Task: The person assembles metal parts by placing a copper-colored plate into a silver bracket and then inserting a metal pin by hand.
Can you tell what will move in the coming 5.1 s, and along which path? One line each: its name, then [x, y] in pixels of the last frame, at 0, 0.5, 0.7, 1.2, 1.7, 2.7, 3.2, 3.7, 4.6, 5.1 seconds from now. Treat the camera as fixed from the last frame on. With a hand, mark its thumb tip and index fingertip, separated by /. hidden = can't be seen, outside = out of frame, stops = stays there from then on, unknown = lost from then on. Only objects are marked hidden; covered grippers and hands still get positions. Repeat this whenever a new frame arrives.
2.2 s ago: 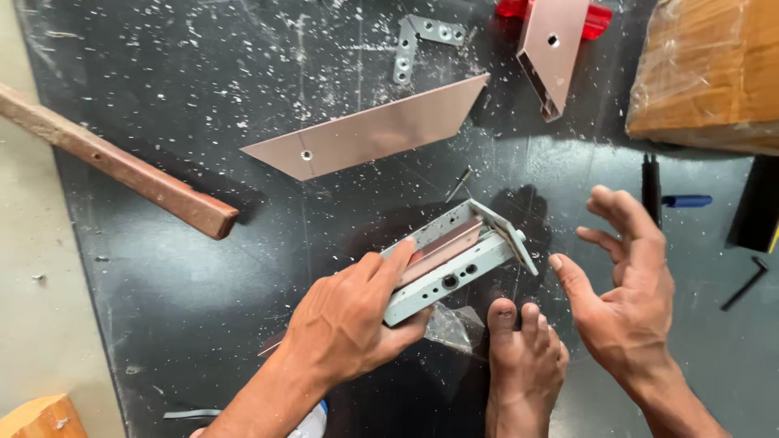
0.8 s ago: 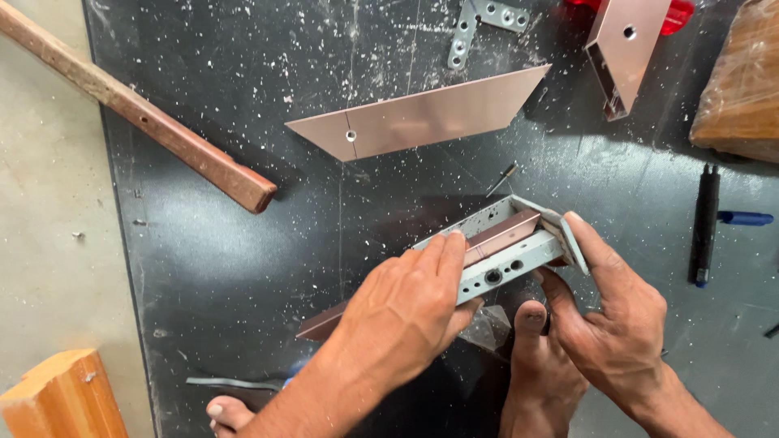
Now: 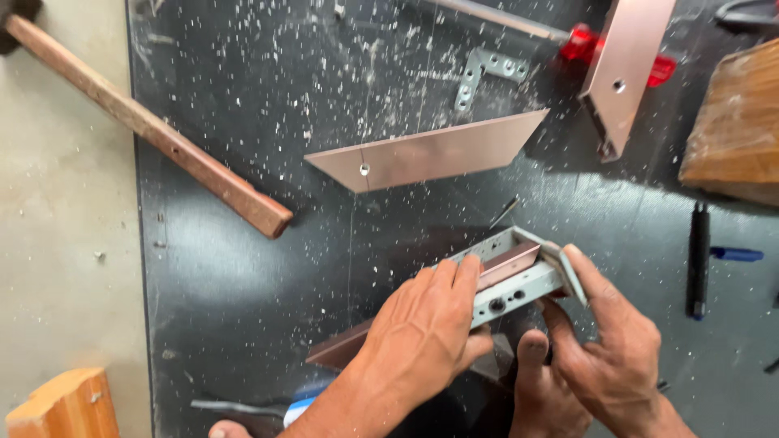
copper-colored mitered profile with two holes: [487, 275] [490, 277] [489, 278] [490, 278] [489, 279] [487, 280] [485, 280] [483, 279] [498, 287] [483, 282]
silver metal jig bracket: [506, 288] [512, 291] [511, 293] [510, 293] [511, 293] [509, 293] [508, 293] [508, 291] [521, 299] [504, 295]
black pen with blue end: [697, 262] [697, 262] [697, 262] [697, 262] [697, 262] [697, 262] [697, 262] [697, 262] [697, 262] [701, 241]
left hand: [482, 349]/[470, 268] [487, 355]/[471, 260] [488, 356]/[471, 261] [486, 355]/[469, 263] [483, 349]/[467, 266] [484, 348]/[468, 268] [485, 352]/[465, 267] [484, 354]/[465, 269] [498, 359]/[476, 272] [479, 350]/[459, 269]
right hand: [540, 302]/[572, 249] [530, 326]/[575, 253] [529, 328]/[573, 255] [550, 296]/[571, 250] [552, 297]/[569, 250] [550, 303]/[567, 248] [549, 299]/[565, 249] [550, 311]/[563, 250] [555, 302]/[556, 255] [673, 249]/[698, 224]

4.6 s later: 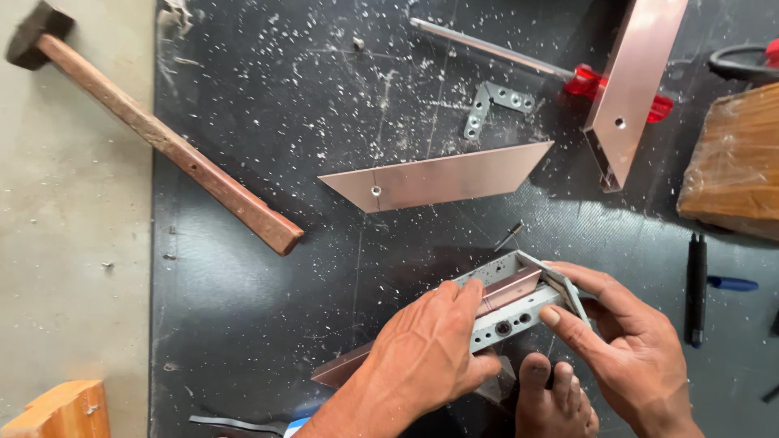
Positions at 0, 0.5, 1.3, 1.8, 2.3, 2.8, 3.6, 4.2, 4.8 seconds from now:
copper-colored mitered profile with two holes: [491, 298] [476, 292] [335, 356] [348, 363] hidden hidden [349, 386] [345, 398] [333, 385]
silver metal jig bracket: [512, 310] [495, 306] [474, 310] [472, 320] hidden hidden [492, 343] [488, 357] [461, 351]
black pen with blue end: [696, 290] [680, 259] [528, 278] [199, 192] [199, 192] [35, 262] [615, 227] [524, 253] [529, 247]
left hand: [489, 369]/[470, 283] [471, 359]/[454, 279] [472, 368]/[451, 289] [479, 353]/[455, 298] [291, 362]/[288, 356] [240, 433]/outside [490, 391]/[466, 313] [480, 401]/[463, 327] [488, 389]/[456, 316]
right hand: [545, 314]/[546, 269] [655, 267]/[677, 244] [550, 266]/[535, 258] [359, 229]/[333, 206] [85, 256]/[67, 251] [59, 286]/[55, 277] [528, 295]/[526, 291] [485, 325]/[496, 322] [489, 319]/[499, 319]

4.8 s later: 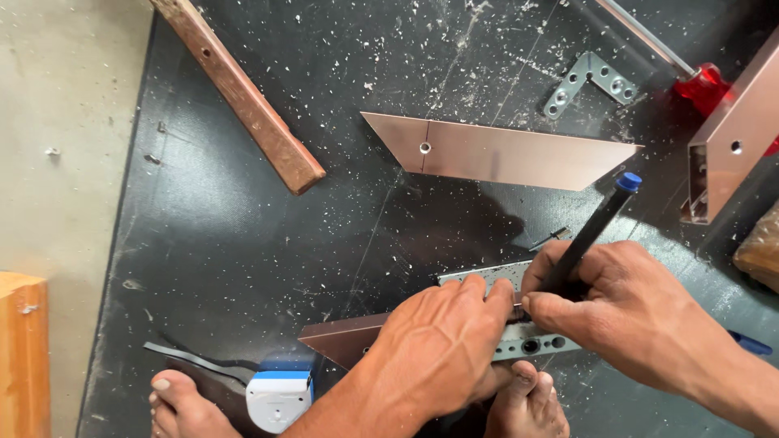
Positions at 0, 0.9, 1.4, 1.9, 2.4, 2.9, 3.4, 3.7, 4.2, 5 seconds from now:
copper-colored mitered profile with two holes: [363, 337] [363, 338] [363, 332] [364, 340] [363, 338] [438, 332] [302, 248] [304, 260] stops
silver metal jig bracket: [521, 335] [518, 333] [542, 324] [551, 336] [551, 336] [570, 334] stops
black pen with blue end: [584, 240] [582, 247] [718, 328] [739, 387] [747, 390] outside outside outside hidden outside
blue pen cap: [752, 346] [752, 346] [752, 346] [752, 346] [752, 346] [746, 339] [738, 332] [732, 390] outside [722, 435]
left hand: [518, 375]/[497, 293] [522, 374]/[498, 291] [500, 372]/[499, 282] [503, 372]/[501, 284] [499, 372]/[499, 284] [422, 371]/[437, 298] [300, 290]/[302, 215] [461, 344]/[465, 257] outside/[671, 400] [574, 420]/[563, 408]
right hand: [538, 306]/[544, 307] [539, 311]/[540, 308] [622, 290]/[618, 262] [629, 337]/[638, 285] [639, 332]/[640, 284] [705, 331]/[721, 286] [735, 344]/[765, 321] [765, 388]/outside outside/[724, 412] [586, 398]/[596, 409]

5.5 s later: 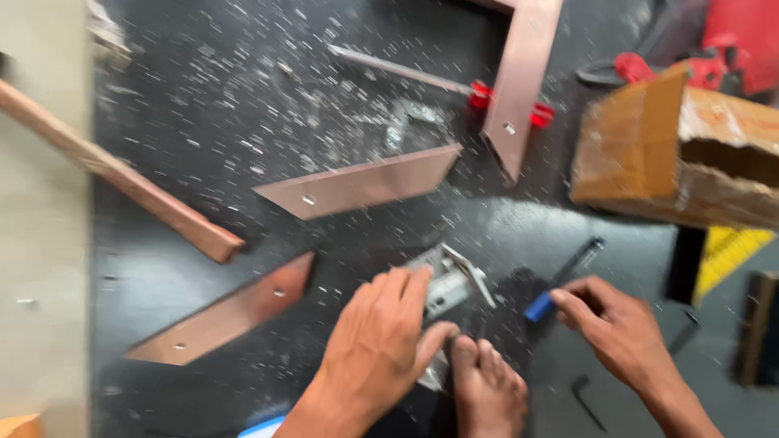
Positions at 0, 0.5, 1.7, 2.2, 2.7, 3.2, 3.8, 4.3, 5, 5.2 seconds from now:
silver metal jig bracket: [443, 285] [434, 276] [406, 269] [401, 264] [429, 288] [442, 318] [428, 295] [421, 267] [409, 278] [409, 277]
black pen with blue end: [567, 275] [552, 247] stops
blue pen cap: [540, 307] [519, 284] stops
black hex key: [585, 405] [549, 364] [514, 317] [476, 276] [452, 266] [453, 246] [468, 271] [488, 229] [518, 234] [518, 234]
small metal bolt: hidden hidden [460, 289] hidden hidden hidden [431, 276] [440, 219] stops
silver guide block: hidden hidden hidden hidden [413, 283] [425, 315] [407, 300] [426, 293] [388, 246] [383, 245]
left hand: [448, 332]/[425, 273] [469, 303]/[431, 281] [469, 305]/[434, 273] [453, 293]/[436, 271] [452, 315]/[415, 307] [457, 347]/[429, 337] [448, 327]/[419, 309] [453, 299]/[410, 303] [397, 257]/[379, 241] [394, 258]/[368, 236]
right hand: [556, 302]/[563, 307] [550, 373]/[560, 360] [480, 281]/[481, 286] [478, 253]/[479, 276] [467, 293]/[454, 272] [464, 285]/[449, 249] [458, 277]/[449, 262] [481, 229]/[476, 222] [424, 260]/[436, 239] [425, 266]/[429, 246]

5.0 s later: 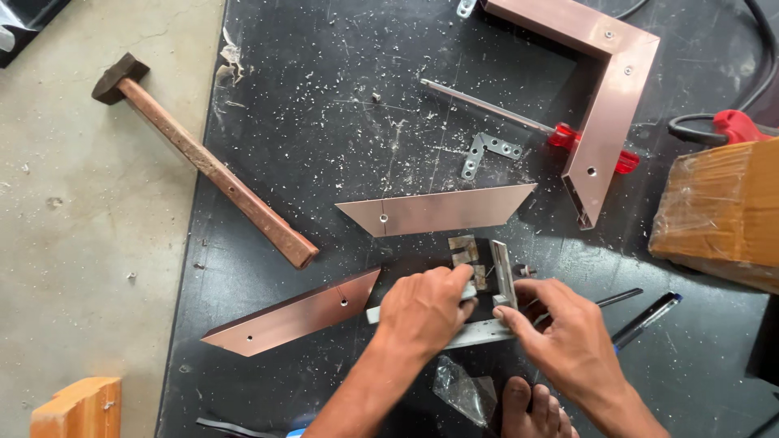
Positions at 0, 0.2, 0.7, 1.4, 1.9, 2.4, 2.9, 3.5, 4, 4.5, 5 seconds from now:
silver metal jig bracket: [484, 325] [484, 325] [508, 335] [507, 332] [471, 319] [494, 329] [477, 329] [478, 330] [485, 329] [481, 325] [483, 318]
small metal bolt: [523, 270] [523, 270] [523, 270] [523, 270] [523, 270] [523, 270] [508, 281] [525, 343] [511, 344] [526, 356] [540, 367]
silver guide block: [466, 291] [462, 289] [473, 333] [504, 347] [515, 341] [515, 361] [498, 360] [480, 360] [496, 367] [520, 364] [538, 364]
left hand: [473, 303]/[457, 284] [471, 303]/[448, 278] [479, 344]/[471, 324] [496, 364]/[492, 332] [507, 359]/[497, 337] [555, 370]/[512, 344] [498, 350]/[470, 332] [507, 369]/[480, 345] [526, 378]/[493, 351] [546, 371]/[510, 345] [526, 381]/[534, 335]
right hand: [500, 309]/[514, 291] [500, 315]/[505, 297] [515, 352]/[526, 336] [521, 352]/[526, 326] [518, 350]/[519, 324] [531, 358]/[540, 331] [544, 336]/[538, 309] [550, 346]/[540, 337] [526, 374]/[523, 360] [519, 357]/[517, 355] [547, 364]/[543, 358]

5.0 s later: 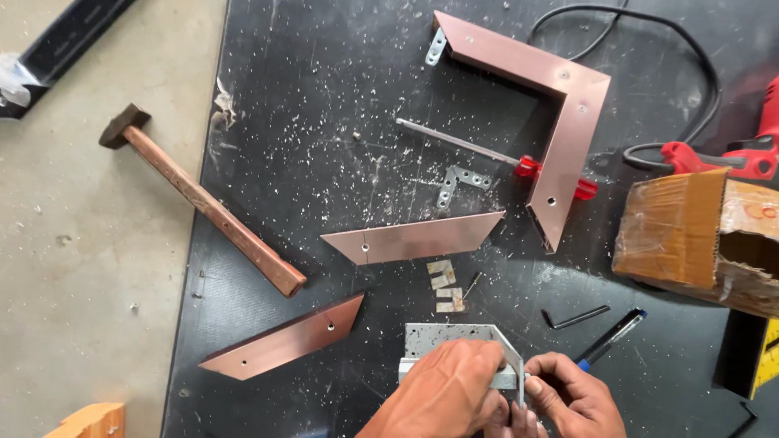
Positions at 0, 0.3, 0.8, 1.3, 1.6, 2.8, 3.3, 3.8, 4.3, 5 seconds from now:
silver metal jig bracket: [463, 338] [457, 333] [454, 329] [463, 329] [459, 329] [459, 332] [460, 329] [455, 327] stops
black hex key: [578, 318] [578, 318] [578, 318] [578, 318] [578, 318] [578, 318] [578, 318] [578, 318] [548, 305] [542, 342]
small metal bolt: [529, 381] [527, 375] [523, 365] [523, 365] [524, 366] [526, 368] [526, 361] [525, 354] [517, 347] [524, 345]
silver guide block: [503, 380] [495, 369] [494, 363] [499, 366] [494, 367] [499, 367] [507, 363] [496, 355] stops
left hand: [493, 397]/[497, 353] [485, 387]/[482, 354] [485, 383]/[482, 345] [491, 389]/[485, 345] [488, 388]/[483, 348] [490, 380]/[486, 361] [495, 381]/[491, 363] [484, 369]/[482, 356] [487, 367]/[488, 343] [488, 364]/[489, 348]
right hand: [533, 377]/[530, 372] [526, 354]/[516, 372] [531, 357]/[520, 364] [528, 360]/[521, 374] [523, 361]/[515, 376] [529, 368]/[522, 365] [538, 362]/[524, 369] [543, 348]/[533, 360] [549, 325]/[548, 305] [559, 348]/[540, 339]

